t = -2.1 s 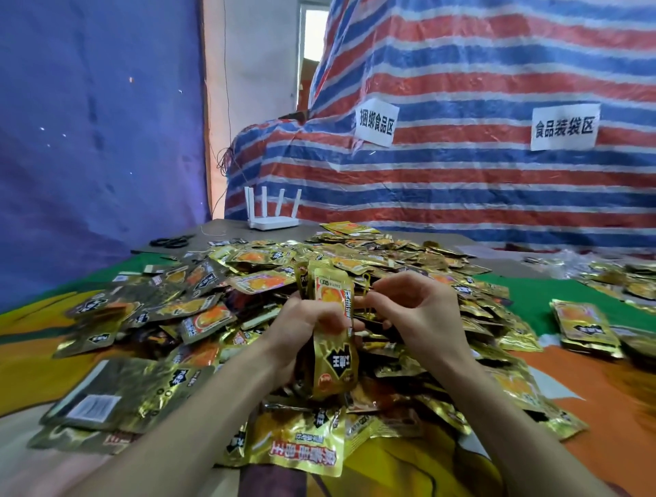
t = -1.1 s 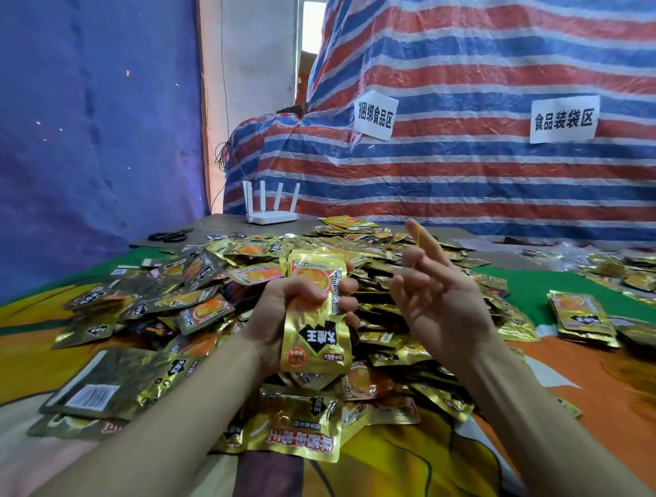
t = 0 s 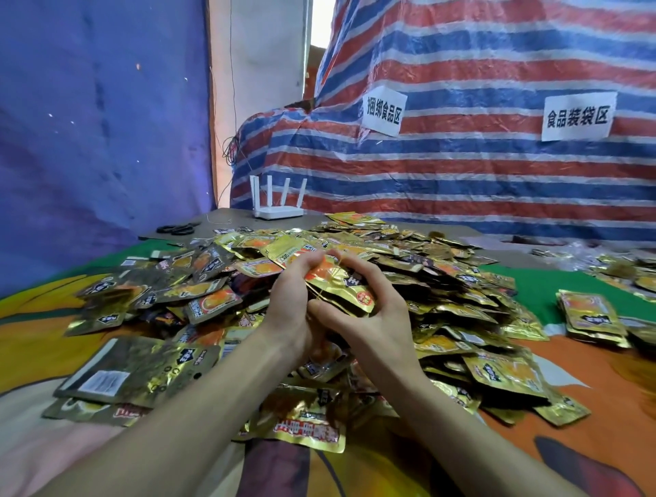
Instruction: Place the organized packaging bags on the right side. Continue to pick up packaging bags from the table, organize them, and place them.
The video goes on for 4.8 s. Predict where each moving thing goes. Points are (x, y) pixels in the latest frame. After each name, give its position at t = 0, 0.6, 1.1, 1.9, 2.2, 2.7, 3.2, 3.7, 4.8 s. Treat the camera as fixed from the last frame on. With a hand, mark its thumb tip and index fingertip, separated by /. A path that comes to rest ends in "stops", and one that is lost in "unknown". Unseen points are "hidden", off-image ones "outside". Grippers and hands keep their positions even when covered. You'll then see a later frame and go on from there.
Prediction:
bundle of gold snack packets: (326, 277) (325, 276) (510, 244) (604, 297) (635, 315) stops
bundle of gold snack packets: hidden hidden hidden hidden hidden hidden (374, 326) (380, 309) (343, 262)
left hand: (326, 251)/(349, 256) (336, 258)/(354, 260) (400, 306)/(412, 296) (427, 280)/(428, 242) (340, 389)/(347, 314) (300, 414)/(334, 338) (324, 323)/(337, 319) (342, 301)/(353, 303) (306, 238)/(291, 213)
right hand: (308, 310)/(337, 248) (316, 325)/(344, 266) (502, 265)/(535, 255) (497, 269)/(523, 254) (424, 371)/(406, 283) (417, 372)/(402, 317) (420, 328)/(405, 305) (409, 341)/(406, 305) (372, 240)/(373, 240)

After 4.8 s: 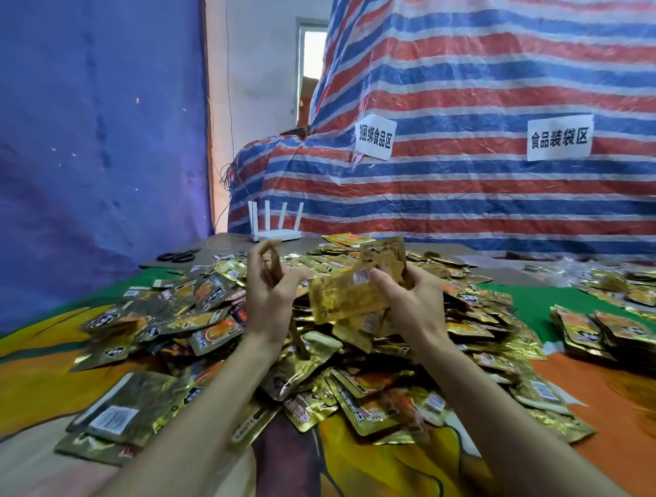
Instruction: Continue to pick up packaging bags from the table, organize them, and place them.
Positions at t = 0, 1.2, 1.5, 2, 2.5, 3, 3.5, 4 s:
bundle of gold snack packets: (343, 290) (344, 307) (348, 303) (305, 291) (331, 294) (336, 290) (346, 296) (346, 287)
left hand: (309, 268)/(293, 245) (324, 302)/(318, 286) (359, 298)/(331, 274) (317, 256)/(267, 234) (350, 267)/(325, 224) (366, 280)/(301, 215) (391, 286)/(356, 223) (363, 292)/(353, 220)
right hand: (371, 268)/(371, 268) (352, 312)/(349, 300) (346, 310)/(342, 300) (358, 280)/(397, 255) (342, 306)/(329, 311) (343, 288)/(312, 301) (341, 287)/(318, 295) (353, 299)/(340, 302)

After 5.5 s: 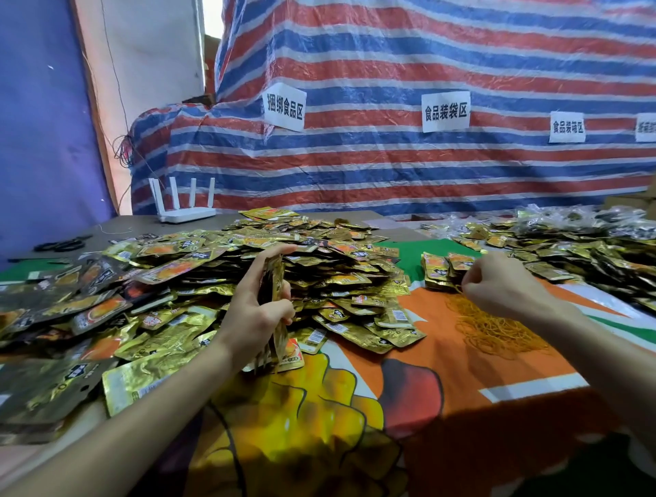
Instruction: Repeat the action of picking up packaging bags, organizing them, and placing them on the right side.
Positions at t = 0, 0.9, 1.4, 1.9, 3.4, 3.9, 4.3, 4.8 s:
bundle of gold snack packets: (273, 310) (231, 291) (234, 296) (213, 299) (193, 262) (216, 262) (221, 265) (238, 275)
yellow rubber band: (467, 290) (260, 272) (259, 282) hidden (231, 272) (231, 268) hidden hidden
left hand: (290, 310)/(300, 248) (250, 283)/(243, 242) (254, 290)/(257, 255) (236, 287)/(250, 285) (180, 222)/(158, 219) (195, 227)/(225, 243) (201, 234)/(235, 237) (236, 243)/(249, 240)
right hand: (473, 289)/(465, 299) (264, 271)/(261, 278) (262, 276)/(258, 288) (297, 258)/(297, 265) (214, 295)/(229, 254) (216, 293)/(229, 252) (212, 298)/(237, 253) (223, 316)/(245, 263)

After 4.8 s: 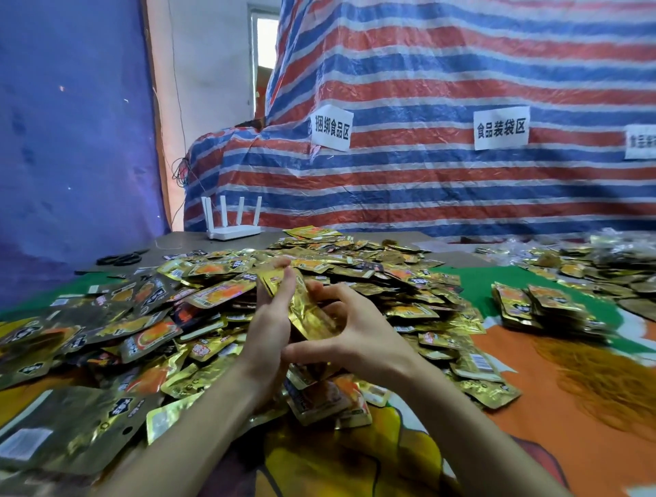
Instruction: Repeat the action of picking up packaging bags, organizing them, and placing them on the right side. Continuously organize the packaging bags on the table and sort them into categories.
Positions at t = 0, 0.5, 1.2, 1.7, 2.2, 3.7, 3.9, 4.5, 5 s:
bundle of gold snack packets: (302, 307) (447, 259) (475, 282) (490, 295) stops
bundle of gold snack packets: hidden hidden hidden hidden hidden (319, 289) (292, 299) (263, 320) (249, 284)
left hand: (299, 269)/(309, 265) (424, 293)/(414, 271) (369, 325)/(371, 312) (249, 462)/(265, 354) (262, 380)/(248, 336) (257, 273)/(252, 277) (265, 263)/(274, 265) (279, 271)/(281, 278) (275, 260)/(228, 223)
right hand: (283, 355)/(305, 291) (437, 283)/(461, 261) (449, 284)/(476, 280) (402, 402)/(416, 337) (422, 356)/(418, 353) (352, 259)/(347, 266) (323, 272)/(320, 275) (269, 337)/(258, 287) (286, 278)/(267, 288)

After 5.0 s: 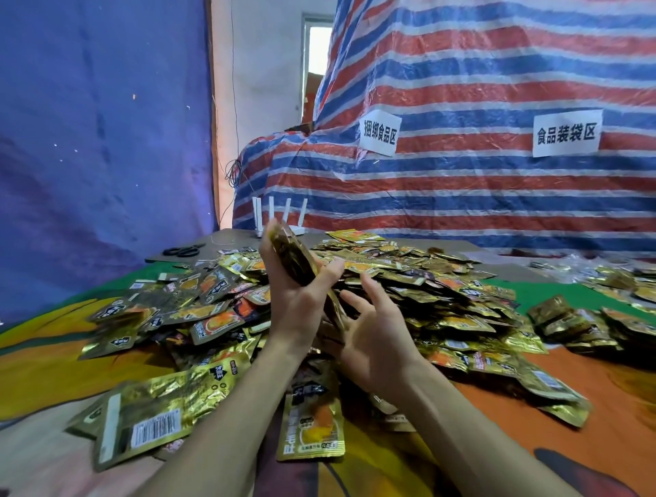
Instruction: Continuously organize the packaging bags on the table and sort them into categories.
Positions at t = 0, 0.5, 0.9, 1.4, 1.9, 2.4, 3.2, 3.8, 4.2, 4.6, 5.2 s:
bundle of gold snack packets: (311, 282) (332, 297) (338, 286) (451, 329) (458, 330) (430, 351) (390, 348) (392, 359) (334, 307) (366, 321) (385, 323)
yellow rubber band: hidden hidden hidden hidden hidden (455, 306) hidden hidden (375, 312) (367, 316) hidden
left hand: (338, 261)/(295, 224) (358, 283)/(331, 243) (344, 285)/(322, 230) (406, 318)/(422, 256) (411, 326)/(412, 261) (426, 352)/(419, 294) (392, 333)/(399, 318) (400, 345)/(416, 341) (346, 269)/(312, 254) (346, 266)/(341, 275) (361, 274)/(405, 301)
right hand: (345, 279)/(324, 287) (341, 302)/(309, 298) (344, 291)/(336, 285) (637, 391)/(637, 388) outside (452, 307)/(455, 314) (442, 300)/(445, 309) (431, 292)/(427, 257) (363, 341)/(370, 293) (350, 351)/(361, 304) (361, 334)/(370, 291)

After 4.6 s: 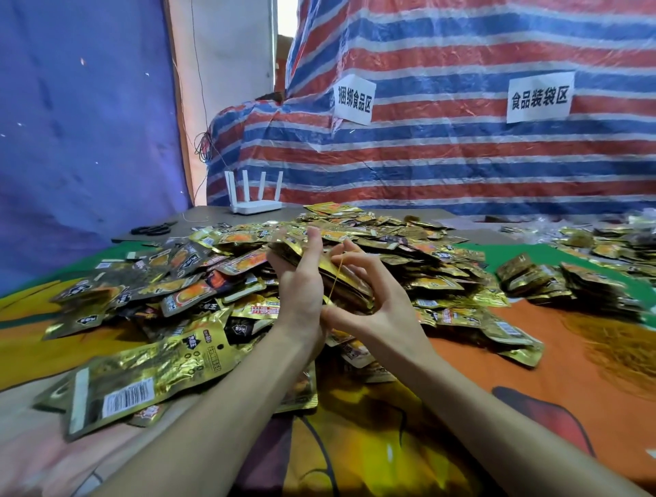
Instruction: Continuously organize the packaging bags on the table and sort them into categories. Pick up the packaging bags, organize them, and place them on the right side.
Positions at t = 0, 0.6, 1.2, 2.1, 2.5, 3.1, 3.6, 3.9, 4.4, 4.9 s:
bundle of gold snack packets: (326, 275) (340, 274) (363, 276) (565, 260) (565, 264) (566, 270) stops
bunch of loose gold snack packets: hidden hidden hidden hidden hidden (281, 360) (261, 355) (267, 338) (286, 320) (298, 274)
left hand: (315, 230)/(312, 241) (330, 237)/(373, 261) (372, 250)/(365, 258) (462, 277)/(462, 263) (359, 334)/(352, 299) (243, 371)/(203, 332) (213, 357)/(180, 319) (241, 360)/(213, 338) (262, 334)/(267, 324) (264, 260)/(259, 279)
right hand: (320, 312)/(330, 265) (329, 294)/(339, 253) (340, 318)/(362, 267) (534, 262)/(556, 268) (448, 261)/(476, 270) (313, 368)/(345, 303) (271, 382)/(318, 330) (292, 351)/(304, 327) (295, 340)/(309, 317) (333, 263)/(336, 289)

